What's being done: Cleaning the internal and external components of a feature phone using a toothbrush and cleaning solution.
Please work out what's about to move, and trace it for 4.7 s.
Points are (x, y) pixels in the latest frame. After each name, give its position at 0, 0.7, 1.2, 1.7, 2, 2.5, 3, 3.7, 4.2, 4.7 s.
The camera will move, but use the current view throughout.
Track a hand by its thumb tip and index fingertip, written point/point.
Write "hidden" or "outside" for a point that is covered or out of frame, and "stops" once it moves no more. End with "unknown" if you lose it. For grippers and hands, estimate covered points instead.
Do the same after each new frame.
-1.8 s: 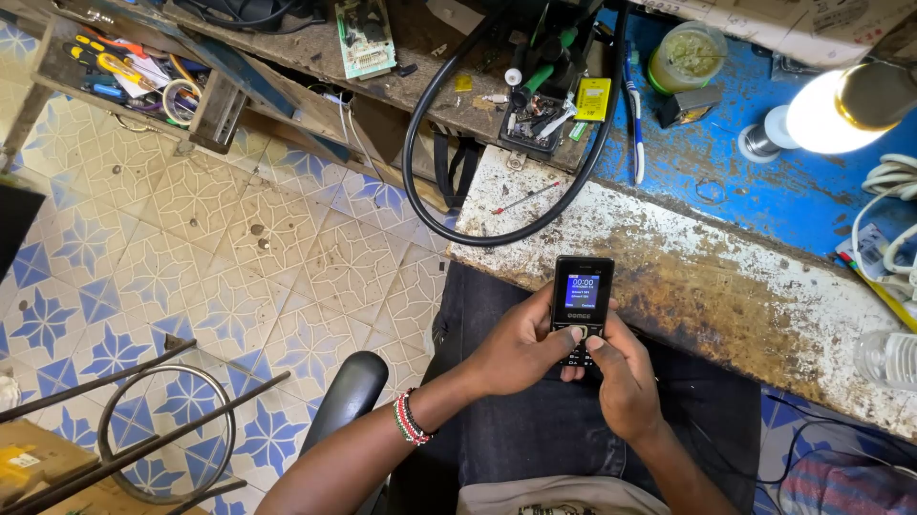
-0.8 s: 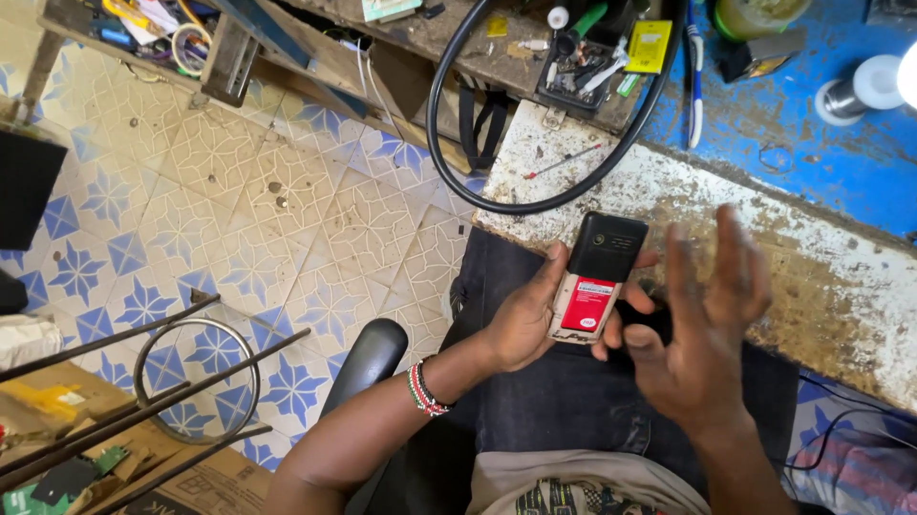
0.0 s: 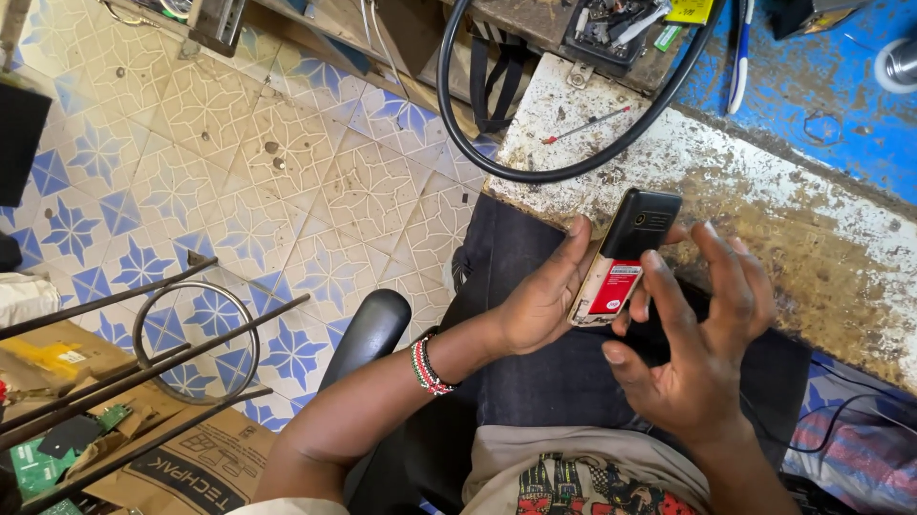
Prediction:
feature phone with red battery: (625, 259) (655, 278) (605, 246) (608, 253) (610, 269) (595, 253) (617, 287) (628, 276) (633, 274) (645, 286)
blue and white toothbrush: (742, 51) (742, 51) (785, 147) (650, 331) (648, 301) (618, 328) (747, 272) (728, 285) (778, 293) (726, 294)
small black phone back cover: (642, 225) (678, 267) (593, 291) (605, 298) (610, 317) (595, 300) (603, 336) hidden hidden hidden
left hand: (579, 224)/(667, 255) (639, 315)/(642, 285) (617, 230)/(635, 219) (627, 253)/(631, 214) (632, 269)/(627, 235) (615, 256)/(616, 219) (641, 289)/(647, 256) (660, 282)/(655, 270) (663, 283)/(661, 259) (669, 302)/(672, 257)
right hand: (609, 348)/(647, 262) (760, 236)/(771, 215) (796, 216)/(771, 179) (654, 361)/(620, 364) (650, 334)/(622, 335) (626, 364)/(608, 376) (740, 315)/(703, 289) (748, 305)/(728, 285) (791, 312)/(777, 288) (749, 309)/(729, 294)

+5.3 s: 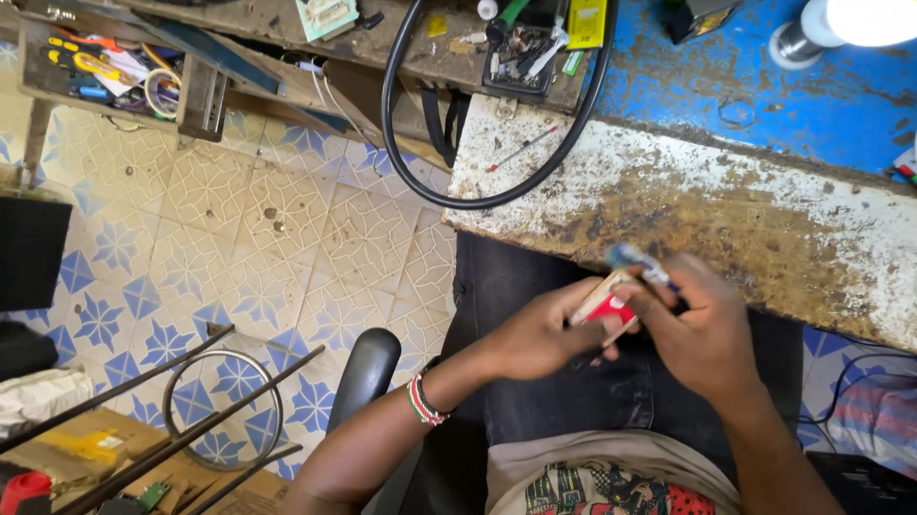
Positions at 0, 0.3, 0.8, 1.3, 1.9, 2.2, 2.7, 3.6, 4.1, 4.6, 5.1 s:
feature phone with red battery: (605, 305) (559, 268) (553, 267) (550, 263) (557, 266) (555, 273) (551, 273) (564, 283) (563, 276) (535, 267) (556, 259)
blue and white toothbrush: (652, 272) (613, 349) (641, 371) (609, 307) (603, 292) (583, 292) (562, 292) (559, 342) (568, 364) (589, 352) (560, 352)
left hand: (618, 322)/(638, 296) (538, 246)/(583, 246) (557, 263)/(543, 242) (567, 273)/(551, 241) (569, 274)/(553, 218) (563, 260)/(560, 229) (546, 245)/(586, 258) (548, 259)/(609, 269) (543, 254)/(604, 252) (508, 241)/(547, 237) (559, 275)/(587, 225)
right hand: (623, 289)/(669, 316) (571, 334)/(581, 298) (600, 325)/(586, 293) (600, 296)/(588, 273) (594, 285)/(584, 282) (558, 340)/(577, 281) (541, 343)/(565, 275) (555, 347)/(571, 291) (549, 343)/(572, 286) (549, 335)/(555, 310) (563, 319)/(576, 280)

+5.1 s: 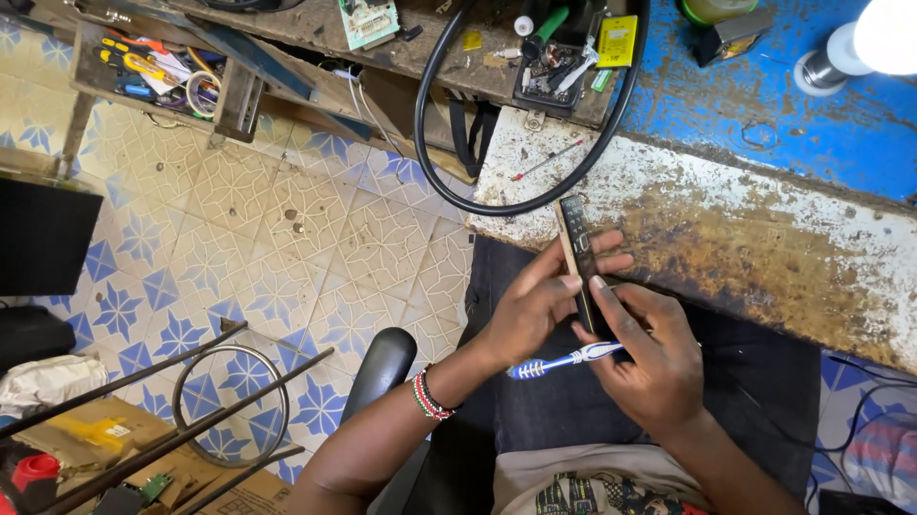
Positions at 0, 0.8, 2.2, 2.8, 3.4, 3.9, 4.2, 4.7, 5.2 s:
feature phone with red battery: (580, 265) (577, 270) (578, 270) (574, 270) (582, 273) (586, 272) (611, 286) (637, 327) (640, 322)
blue and white toothbrush: (580, 355) (582, 364) (572, 369) (570, 368) (569, 369) (582, 364) (685, 305) (675, 264) (690, 254)
left hand: (583, 279)/(611, 234) (581, 281)/(593, 225) (593, 279)/(598, 231) (581, 279)/(594, 231) (603, 290)/(606, 237) (598, 316)/(604, 233) (604, 345)/(649, 275) (626, 398)/(672, 314) (621, 385)/(661, 316)
right hand: (584, 323)/(599, 285) (588, 322)/(599, 288) (584, 325)/(597, 288) (584, 328)/(593, 290) (593, 328)/(602, 284) (589, 334)/(606, 278) (637, 308)/(638, 244) (636, 287)/(633, 262) (647, 282)/(640, 262)

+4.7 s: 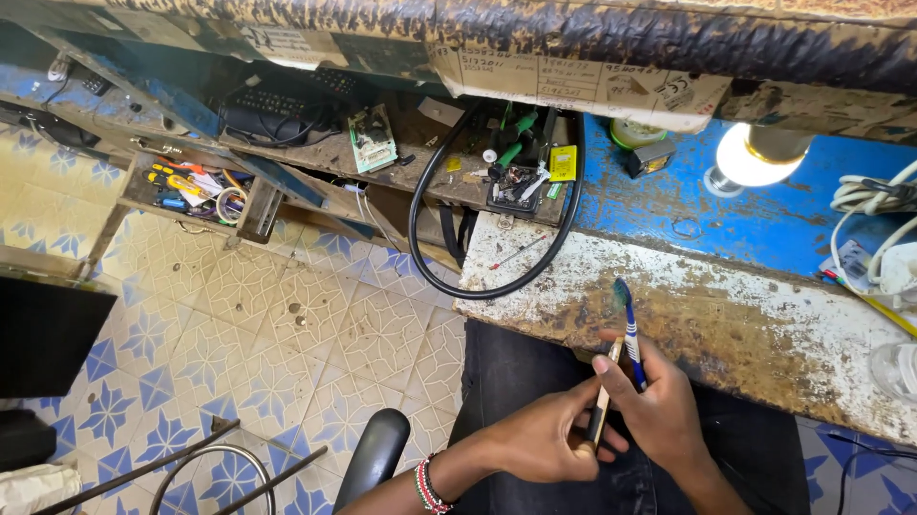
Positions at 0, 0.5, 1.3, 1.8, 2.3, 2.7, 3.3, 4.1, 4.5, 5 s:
feature phone with red battery: (605, 395) (607, 390) (610, 387) (623, 379) (649, 347) (642, 355) (581, 350) (536, 361) stops
blue and white toothbrush: (632, 338) (643, 328) (641, 327) (656, 312) (711, 304) (699, 303) (670, 330) (614, 344) (593, 358) (634, 338)
small black phone back cover: (596, 422) (597, 417) (598, 412) (580, 386) (546, 317) (549, 293) stops
left hand: (597, 459)/(633, 381) (590, 446)/(623, 383) (592, 430)/(626, 382) (571, 404)/(605, 358) (552, 337)/(531, 284) (538, 328)/(536, 294) (552, 336)/(558, 332) (503, 314)/(565, 301) (504, 314)/(560, 301) (497, 323)/(568, 309)
right hand: (601, 359)/(599, 337) (610, 353)/(606, 338) (611, 353)/(608, 336) (640, 339)/(624, 317) (687, 336)/(674, 297) (678, 343)/(661, 299) (642, 362)/(630, 338) (628, 354)/(608, 332) (610, 365)/(612, 352) (644, 343)/(647, 340)

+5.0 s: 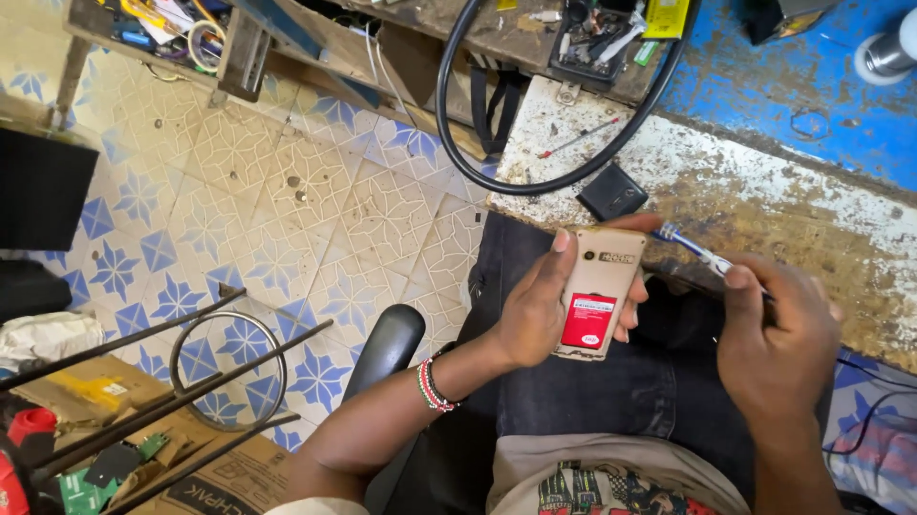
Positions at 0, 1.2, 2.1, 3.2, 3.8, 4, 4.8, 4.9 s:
feature phone with red battery: (598, 292) (606, 300) (606, 302) (611, 307) (617, 295) (616, 310) (599, 303) (598, 305)
blue and white toothbrush: (716, 263) (665, 287) (748, 259) (752, 283) (717, 290) (701, 286) (729, 280) (718, 283)
left hand: (564, 235)/(654, 222) (589, 241)/(658, 234) (572, 236)/(666, 243) (639, 279)/(679, 279) (652, 303)/(644, 325) (653, 298)/(673, 300) (621, 264)/(638, 303) (620, 265)/(633, 307)
right hand: (734, 273)/(727, 266) (686, 294)/(696, 289) (766, 261)/(781, 284) (769, 294)/(760, 288) (739, 293)/(740, 304) (726, 290)/(724, 300) (741, 294)/(742, 299) (730, 292)/(734, 291)

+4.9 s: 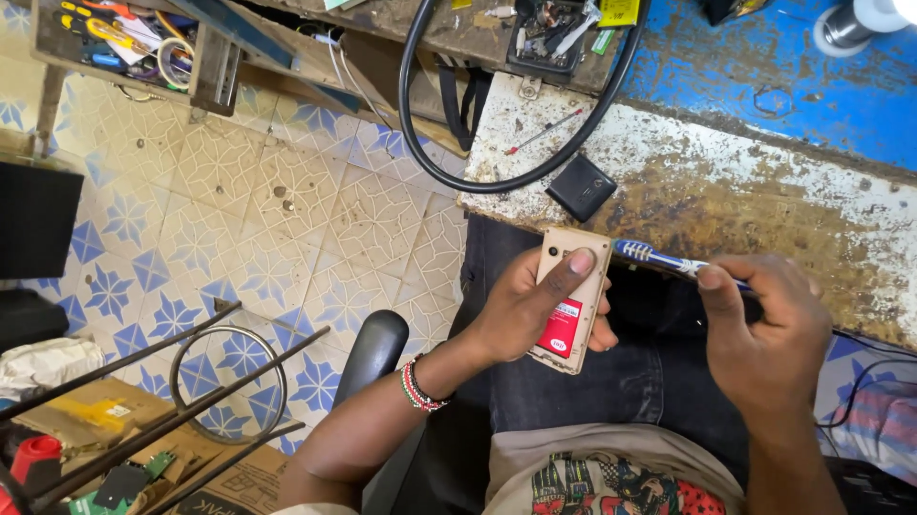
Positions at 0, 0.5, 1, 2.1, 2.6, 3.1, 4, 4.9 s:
feature phone with red battery: (569, 299) (566, 302) (560, 291) (591, 283) (590, 284) (603, 296) (597, 296) (578, 306)
blue and white toothbrush: (691, 267) (669, 272) (648, 305) (680, 267) (653, 284) (723, 253) (639, 301) (635, 306)
left hand: (586, 257)/(606, 298) (582, 248)/(600, 293) (576, 239)/(583, 274) (611, 286)/(608, 285) (606, 286)/(588, 309) (621, 303)/(644, 306) (608, 310)/(619, 321) (551, 227)/(639, 275)
right hand: (702, 276)/(708, 274) (691, 283)/(686, 287) (664, 308)/(670, 303) (700, 269)/(720, 260) (671, 286)/(694, 284) (743, 245)/(750, 264) (662, 305)/(666, 303) (653, 307)/(681, 296)

